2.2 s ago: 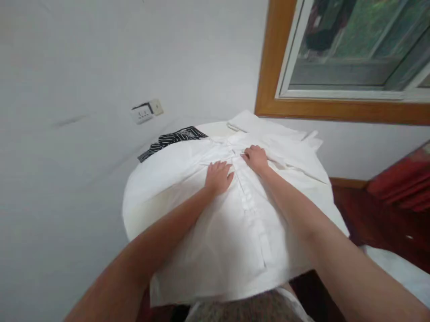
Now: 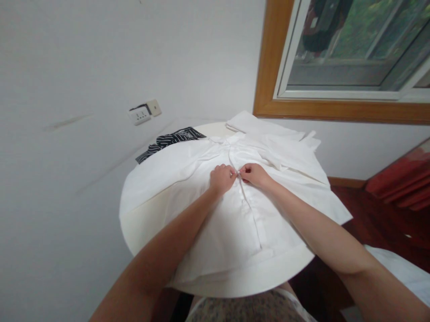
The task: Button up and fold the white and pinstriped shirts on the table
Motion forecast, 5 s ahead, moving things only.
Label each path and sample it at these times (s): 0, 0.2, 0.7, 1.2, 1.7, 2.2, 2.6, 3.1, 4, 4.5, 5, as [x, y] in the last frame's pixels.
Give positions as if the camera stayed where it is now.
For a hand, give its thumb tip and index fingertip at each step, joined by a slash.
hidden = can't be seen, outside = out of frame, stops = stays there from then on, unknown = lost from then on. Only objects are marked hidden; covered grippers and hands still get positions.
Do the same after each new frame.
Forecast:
right hand: [241, 175]/[241, 176] [241, 174]/[241, 176] [241, 174]/[240, 176] [238, 174]/[239, 174] [237, 174]/[238, 173] [237, 174]/[238, 172] [237, 176]/[237, 174] [238, 174]/[237, 175] [233, 171]/[235, 172] stops

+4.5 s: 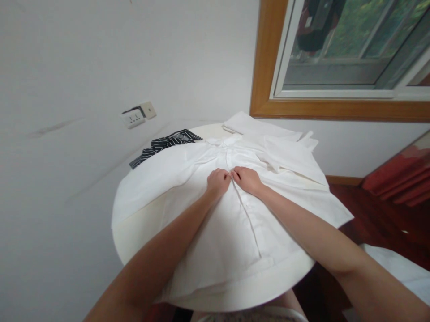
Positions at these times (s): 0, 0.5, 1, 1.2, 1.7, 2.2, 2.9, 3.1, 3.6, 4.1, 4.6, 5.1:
white button-up shirt: [237, 200] [237, 200] [236, 201] [236, 201] [236, 200] [234, 189] stops
left hand: [229, 173]/[228, 178] [229, 174]/[228, 177] [228, 174]/[228, 178] [229, 174]/[229, 177] [231, 176]/[230, 177] [228, 176]/[228, 168] [225, 175]/[225, 166] [225, 175]/[227, 173] [226, 184]/[228, 180] [234, 187]/[233, 185] [234, 186]/[231, 187] [233, 184]/[231, 188]
right hand: [232, 172]/[234, 176] [232, 173]/[235, 177] [232, 174]/[234, 176] [233, 172]/[234, 176] [234, 169]/[235, 177] [231, 158]/[232, 162] [244, 176]/[242, 169] [243, 174]/[241, 167] [236, 190]/[239, 183] [244, 182]/[243, 184] [239, 184]/[239, 187] [239, 187]/[237, 190]

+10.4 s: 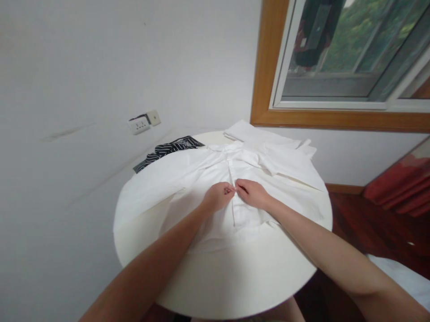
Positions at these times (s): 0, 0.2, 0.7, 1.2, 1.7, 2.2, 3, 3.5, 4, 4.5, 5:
white button-up shirt: [234, 194] [234, 194] [235, 194] [234, 194] [234, 194] [234, 194] [234, 193] [237, 209] [238, 215] [240, 223] [241, 223]
left hand: [233, 192]/[234, 193] [233, 192]/[234, 193] [232, 191]/[231, 194] [231, 192]/[229, 196] [234, 190]/[234, 193] [230, 186]/[232, 189] [229, 195]/[231, 183] [233, 213]/[232, 198] [228, 191]/[229, 180] [232, 210]/[232, 195] [235, 210]/[234, 201]
right hand: [237, 189]/[238, 193] [237, 189]/[239, 194] [236, 186]/[239, 193] [238, 193]/[238, 195] [236, 187]/[238, 193] [239, 185]/[242, 193] [244, 193]/[242, 177] [255, 203]/[253, 189] [243, 187]/[238, 176] [245, 196]/[241, 192] [237, 181]/[235, 172]

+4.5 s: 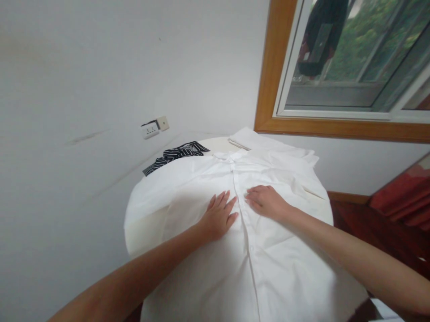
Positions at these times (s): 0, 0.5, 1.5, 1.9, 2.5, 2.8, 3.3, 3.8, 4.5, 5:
left hand: [235, 214]/[236, 199] [238, 214]/[238, 205] [230, 187]/[231, 179] [228, 186]/[230, 178] [230, 180]/[230, 172] [231, 182]/[231, 175] [226, 176]/[229, 165] [226, 174]/[228, 168] stops
right hand: [248, 200]/[244, 196] [240, 186]/[238, 177] [240, 181]/[239, 178] [239, 182]/[237, 174] [236, 184]/[237, 175] [240, 173]/[239, 170] [239, 176]/[238, 172] [234, 174]/[237, 173] [237, 171]/[235, 173] [236, 174]/[231, 174]

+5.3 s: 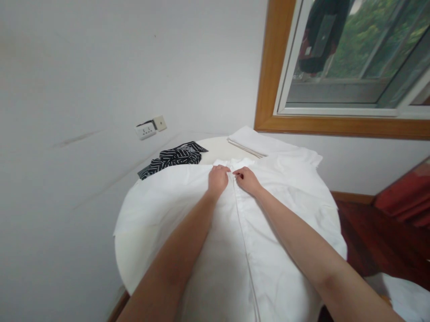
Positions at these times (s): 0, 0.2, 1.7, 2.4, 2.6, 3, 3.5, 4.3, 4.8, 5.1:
left hand: [224, 173]/[230, 171] [224, 173]/[232, 172] [224, 174]/[231, 171] [226, 174]/[229, 169] [224, 173]/[229, 168] [225, 170]/[227, 169] [224, 176]/[229, 172] [220, 170]/[220, 167] stops
right hand: [238, 176]/[233, 174] [239, 176]/[235, 174] [238, 175]/[234, 173] [235, 175]/[232, 173] [236, 176]/[232, 173] [237, 177]/[232, 171] [241, 174]/[236, 170] [242, 175]/[239, 171] [235, 171]/[241, 163] [234, 172]/[240, 163]

